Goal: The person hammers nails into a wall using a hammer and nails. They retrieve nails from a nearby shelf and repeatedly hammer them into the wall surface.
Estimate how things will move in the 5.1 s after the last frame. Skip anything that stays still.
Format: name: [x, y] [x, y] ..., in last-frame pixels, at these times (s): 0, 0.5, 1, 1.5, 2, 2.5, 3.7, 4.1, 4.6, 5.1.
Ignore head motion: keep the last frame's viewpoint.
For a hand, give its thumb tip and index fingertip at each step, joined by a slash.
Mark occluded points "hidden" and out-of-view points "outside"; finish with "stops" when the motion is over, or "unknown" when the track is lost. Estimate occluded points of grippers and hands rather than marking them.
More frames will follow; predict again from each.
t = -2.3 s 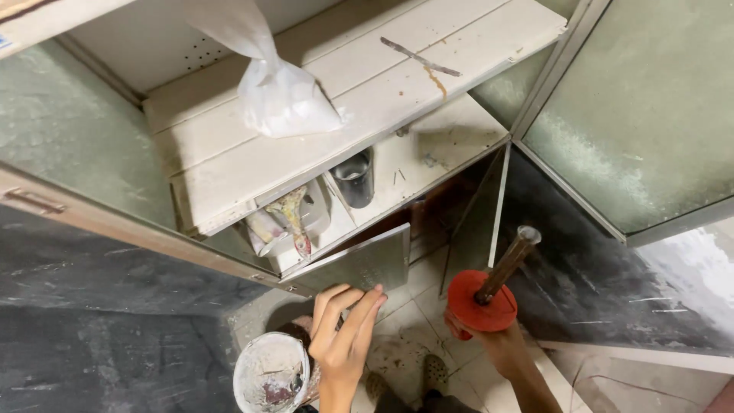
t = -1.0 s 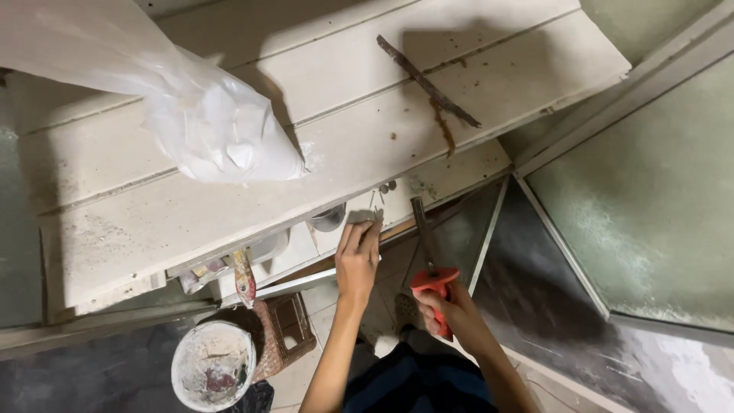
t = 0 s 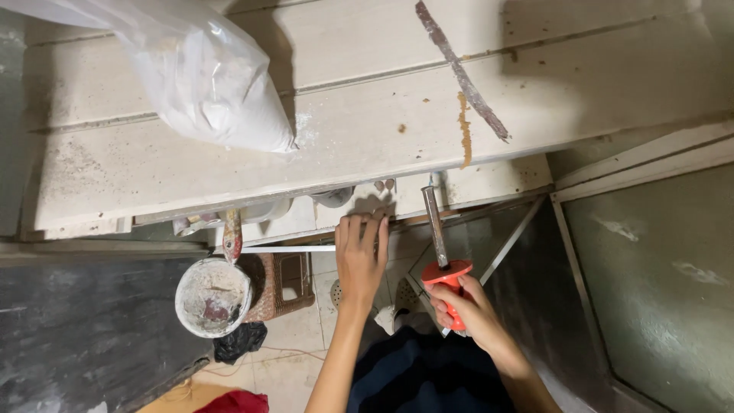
steel chisel with red guarded handle: [445, 270] [399, 292] [276, 380] outside [108, 347] [38, 362] outside outside outside outside
left hand: [383, 222]/[379, 216] [320, 287]/[315, 271] [172, 411]/[167, 393] outside outside outside outside outside outside outside
right hand: [433, 287]/[430, 290] [398, 309]/[393, 310] [272, 400]/[280, 406] outside [111, 362]/[120, 363] [32, 380]/[49, 379] outside outside outside outside

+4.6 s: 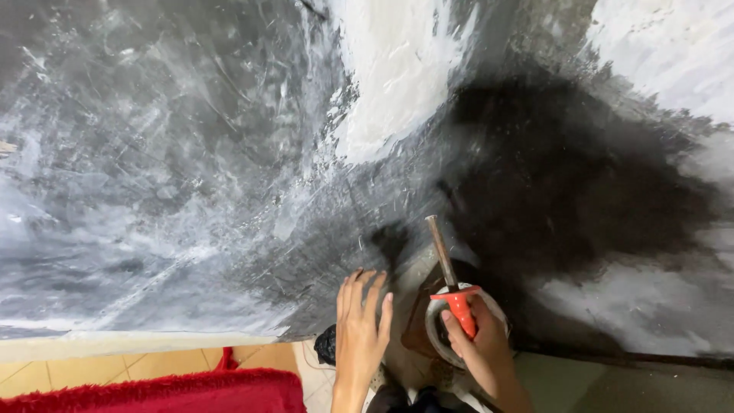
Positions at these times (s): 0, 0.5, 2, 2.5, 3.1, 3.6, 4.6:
steel chisel with red guarded handle: [454, 294] [438, 271] [417, 118] [415, 96] [392, 34] [444, 63] [407, 7]
left hand: [388, 296]/[380, 275] [349, 255]/[347, 231] outside [291, 4]/outside [286, 14]/outside [283, 31]/[276, 20] [225, 50]/[190, 38]
right hand: [445, 314]/[447, 306] [429, 292]/[455, 270] [421, 146]/[494, 135] [425, 103]/[476, 82] outside/[481, 21] [607, 7]/[526, 73] [590, 2]/[521, 83]

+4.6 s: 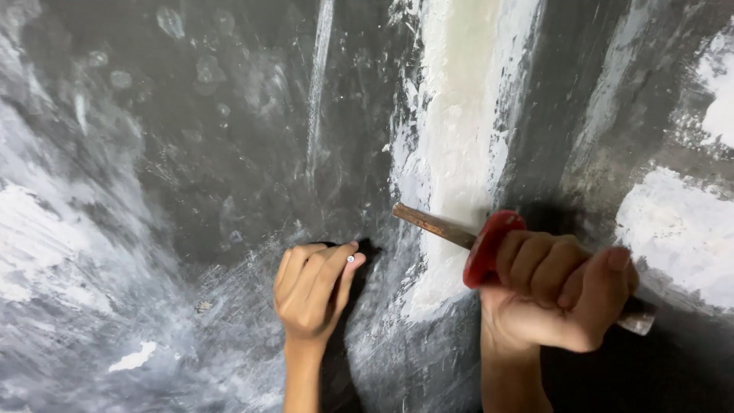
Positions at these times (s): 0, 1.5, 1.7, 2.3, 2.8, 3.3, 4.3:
steel chisel with red guarded handle: [495, 250] [513, 283] [496, 272] [502, 289] [503, 300] [471, 260] [503, 282]
right hand: [618, 276]/[579, 304] [637, 331]/[586, 357] [613, 326]/[562, 349] [540, 300]/[530, 336] [545, 334]/[539, 363] [554, 307]/[532, 333] [560, 320]/[557, 351]

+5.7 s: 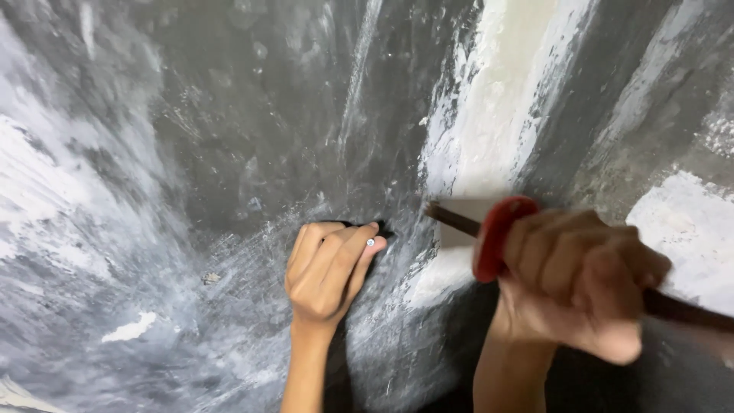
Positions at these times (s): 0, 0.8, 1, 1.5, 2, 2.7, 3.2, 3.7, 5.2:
steel chisel with red guarded handle: [505, 239] [513, 225] [480, 210] [478, 204] [515, 232] [494, 225] [505, 228] [454, 201] [459, 208]
right hand: [563, 241]/[570, 282] [597, 238]/[592, 280] [543, 212]/[541, 229] [542, 202]/[531, 233] [576, 235]/[569, 275] [569, 238]/[570, 276] [564, 206]/[552, 256] [513, 184]/[509, 218] [508, 192]/[502, 219]

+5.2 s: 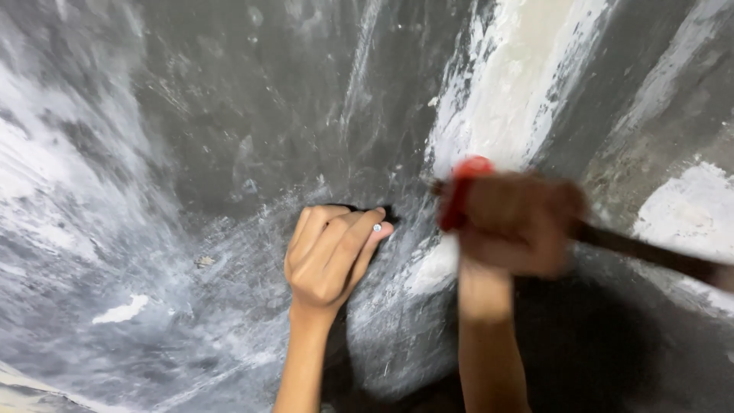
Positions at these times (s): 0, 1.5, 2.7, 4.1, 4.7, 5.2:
steel chisel with red guarded handle: [466, 195] [514, 298] [541, 398] [553, 288] [530, 288] [549, 315]
small silver nail: [377, 228] [363, 221] [423, 269] [364, 238] stops
left hand: [393, 219]/[376, 212] [374, 210]/[367, 212] [430, 268]/[431, 265] [377, 229]/[363, 225] stops
right hand: [519, 179]/[511, 208] [537, 292]/[510, 225] [550, 335]/[519, 324] [693, 386]/[614, 366] [600, 355]/[557, 346] [605, 366]/[561, 354]

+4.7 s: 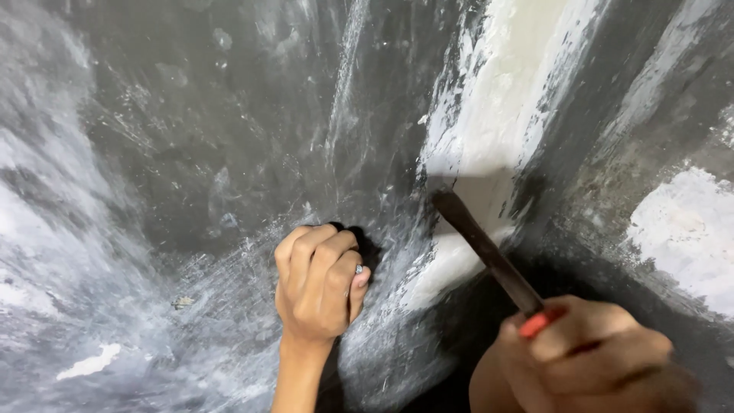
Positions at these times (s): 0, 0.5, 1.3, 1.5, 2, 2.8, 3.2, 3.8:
steel chisel with red guarded handle: [540, 321] [563, 354] [555, 350] [515, 327] [529, 331] [572, 341] [556, 328] [537, 290]
right hand: [622, 401]/[571, 384] outside/[578, 395] [596, 402]/[571, 395] [530, 366]/[520, 369] [576, 402]/[557, 408] [616, 395]/[588, 397] [563, 311]/[543, 327] [509, 265]/[493, 281]

